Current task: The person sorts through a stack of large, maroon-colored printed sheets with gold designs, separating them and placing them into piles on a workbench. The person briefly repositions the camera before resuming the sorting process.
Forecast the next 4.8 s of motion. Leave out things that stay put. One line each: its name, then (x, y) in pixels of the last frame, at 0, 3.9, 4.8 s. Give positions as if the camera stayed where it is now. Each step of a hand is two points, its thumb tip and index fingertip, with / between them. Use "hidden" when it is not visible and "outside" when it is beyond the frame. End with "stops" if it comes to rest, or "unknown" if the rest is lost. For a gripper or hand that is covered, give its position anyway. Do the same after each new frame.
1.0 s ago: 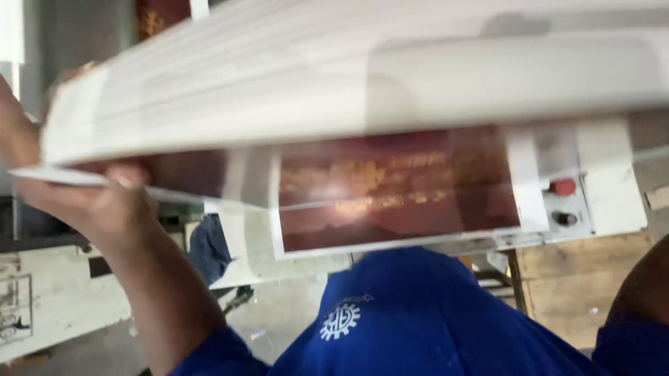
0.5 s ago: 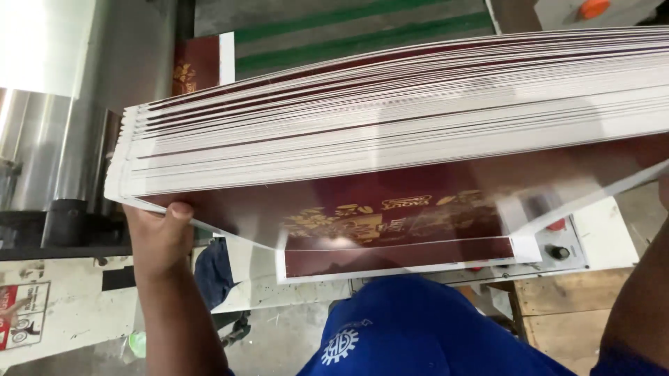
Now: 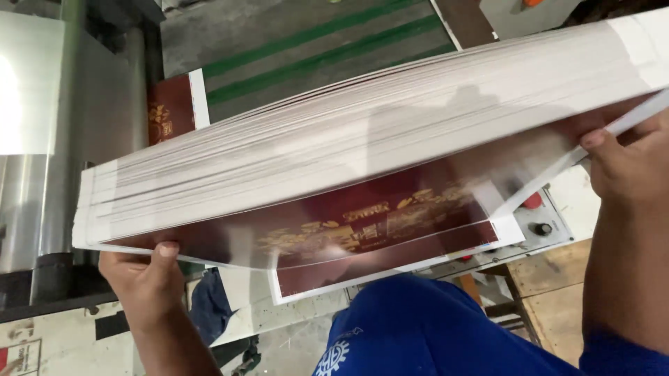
thick stack of maroon printed sheets: (371, 172) (277, 164) (277, 164)
maroon sheet with gold design: hidden (497, 268) outside
left hand: (164, 251)/(146, 205) (404, 143)/(400, 142) (582, 224)/(572, 206)

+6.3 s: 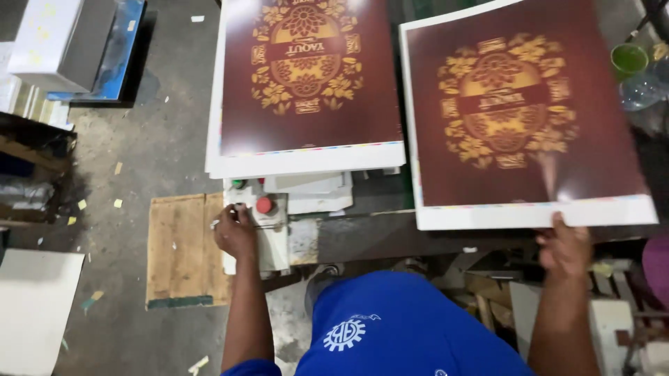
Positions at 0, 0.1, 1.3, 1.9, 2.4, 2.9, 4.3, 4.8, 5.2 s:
maroon sheet with gold design: (504, 101) (512, 98) outside outside outside hidden hidden hidden hidden
maroon sheet with gold design: (305, 50) (305, 50) (305, 50) (318, 43) (406, 36) (497, 73) outside stops
maroon sheet with gold design: hidden hidden hidden hidden (295, 44) (295, 44) (347, 29) (414, 16) (473, 43)
small black control knob: (235, 212) (234, 216) (261, 197) (261, 197) (261, 197) (238, 204) (274, 178) stops
left hand: (244, 206)/(234, 207) (242, 209)/(230, 209) (341, 187)/(306, 150) (319, 159)/(316, 149) (400, 156)/(397, 138) (241, 195)/(234, 204) (348, 173)/(345, 141) (427, 162)/(427, 135) (381, 165)/(365, 129)
right hand: (555, 212)/(559, 206) (527, 196)/(530, 191) (481, 71)/(473, 77) (471, 97)/(460, 99) (478, 144)/(470, 137) (558, 185)/(557, 181) (498, 141)/(493, 136) (460, 167)/(444, 157) (543, 168)/(542, 162)

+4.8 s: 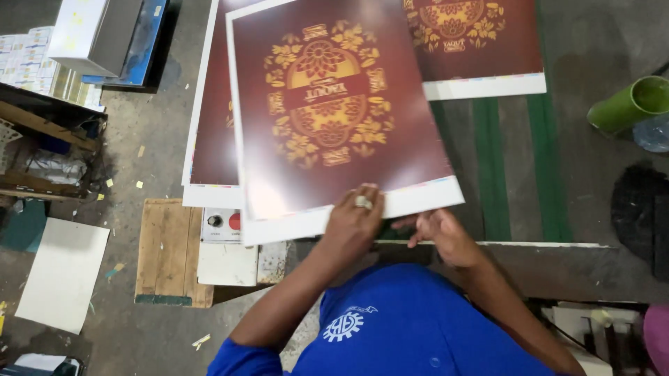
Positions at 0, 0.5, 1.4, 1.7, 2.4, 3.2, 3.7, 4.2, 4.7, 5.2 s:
maroon sheet with gold design: (326, 94) (424, 105) (467, 112) outside stops
maroon sheet with gold design: (217, 99) (217, 99) (286, 76) (287, 84) (364, 135) (456, 153) (458, 157) (442, 118) (408, 76) (408, 76)
maroon sheet with gold design: hidden hidden hidden hidden (272, 83) (272, 83) (272, 83) (272, 83) (259, 82) (322, 114)
left hand: (376, 217)/(379, 190) (333, 212)/(317, 174) (298, 197)/(300, 184) (303, 201)/(308, 186) (242, 200)/(230, 192) (214, 216)/(204, 220) (213, 218)/(197, 222) (328, 204)/(295, 162) (294, 191)/(296, 182) (392, 239)/(389, 221)
right hand: (419, 222)/(408, 206) (523, 226)/(524, 218) (535, 217)/(538, 209) (515, 210)/(515, 203) (514, 232)/(516, 218) (562, 274)/(566, 262) (564, 267)/(567, 255) (546, 212)/(552, 200) (510, 214)/(514, 201) (447, 211)/(441, 200)

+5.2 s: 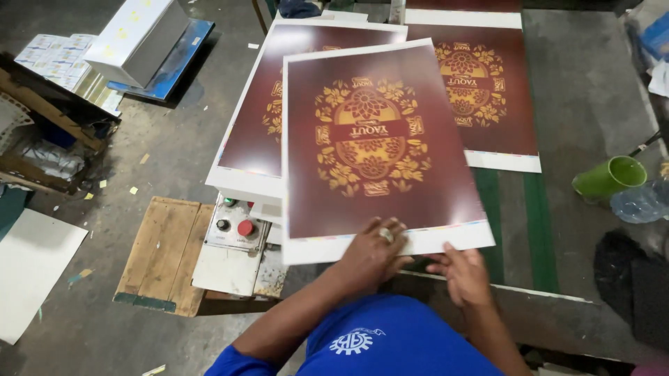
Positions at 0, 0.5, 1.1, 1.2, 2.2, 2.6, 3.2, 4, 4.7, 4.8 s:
maroon sheet with gold design: (369, 132) (475, 156) (470, 176) (471, 168) (465, 1) stops
maroon sheet with gold design: (267, 102) (267, 102) (330, 96) (332, 97) (398, 141) (487, 149) (478, 180) (479, 49) stops
maroon sheet with gold design: hidden hidden hidden hidden (279, 98) (279, 98) (326, 90) (338, 123) (452, 147) (460, 154)
left hand: (403, 255)/(403, 237) (325, 211)/(314, 175) (316, 196)/(318, 189) (316, 198)/(319, 191) (378, 236)/(382, 214) (334, 211)/(318, 175) (315, 190)/(315, 187) (368, 228)/(368, 215) (342, 221)/(320, 175) (338, 217)/(318, 178)
right hand: (448, 246)/(443, 236) (540, 288)/(545, 278) (530, 293)/(537, 284) (530, 277)/(535, 268) (473, 250)/(471, 239) (541, 278)/(544, 265) (522, 303)/(524, 296) (461, 263)/(459, 252) (509, 273)/(513, 266) (521, 280)/(525, 273)

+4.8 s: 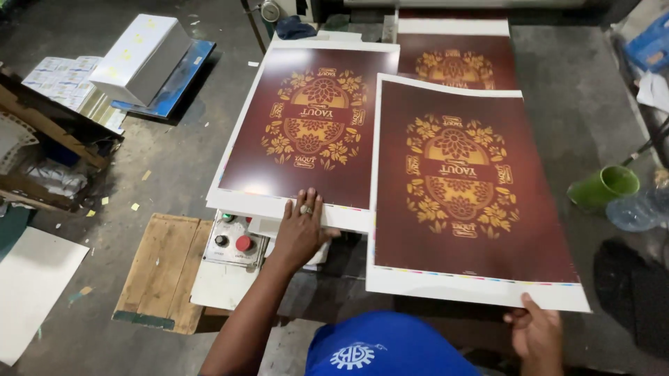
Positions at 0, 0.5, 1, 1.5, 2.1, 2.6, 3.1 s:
maroon sheet with gold design: (456, 170) (477, 192) (472, 164) (472, 85) stops
maroon sheet with gold design: (317, 115) (316, 106) (320, 108) (344, 139) (425, 155) (476, 182) (464, 186)
maroon sheet with gold design: hidden hidden hidden (310, 49) (310, 49) (317, 109) (326, 101)
left hand: (337, 232)/(316, 194) (305, 197)/(304, 199) (308, 204)/(309, 204) (390, 252)/(385, 244) (330, 221)/(314, 180) (298, 196)/(300, 191) (307, 193)/(306, 186)
right hand: (524, 292)/(528, 285) (536, 314)/(542, 306) (518, 267)/(521, 262) (437, 271)/(435, 253) (512, 274)/(514, 265) (546, 312)/(550, 308) (524, 302)/(531, 292)

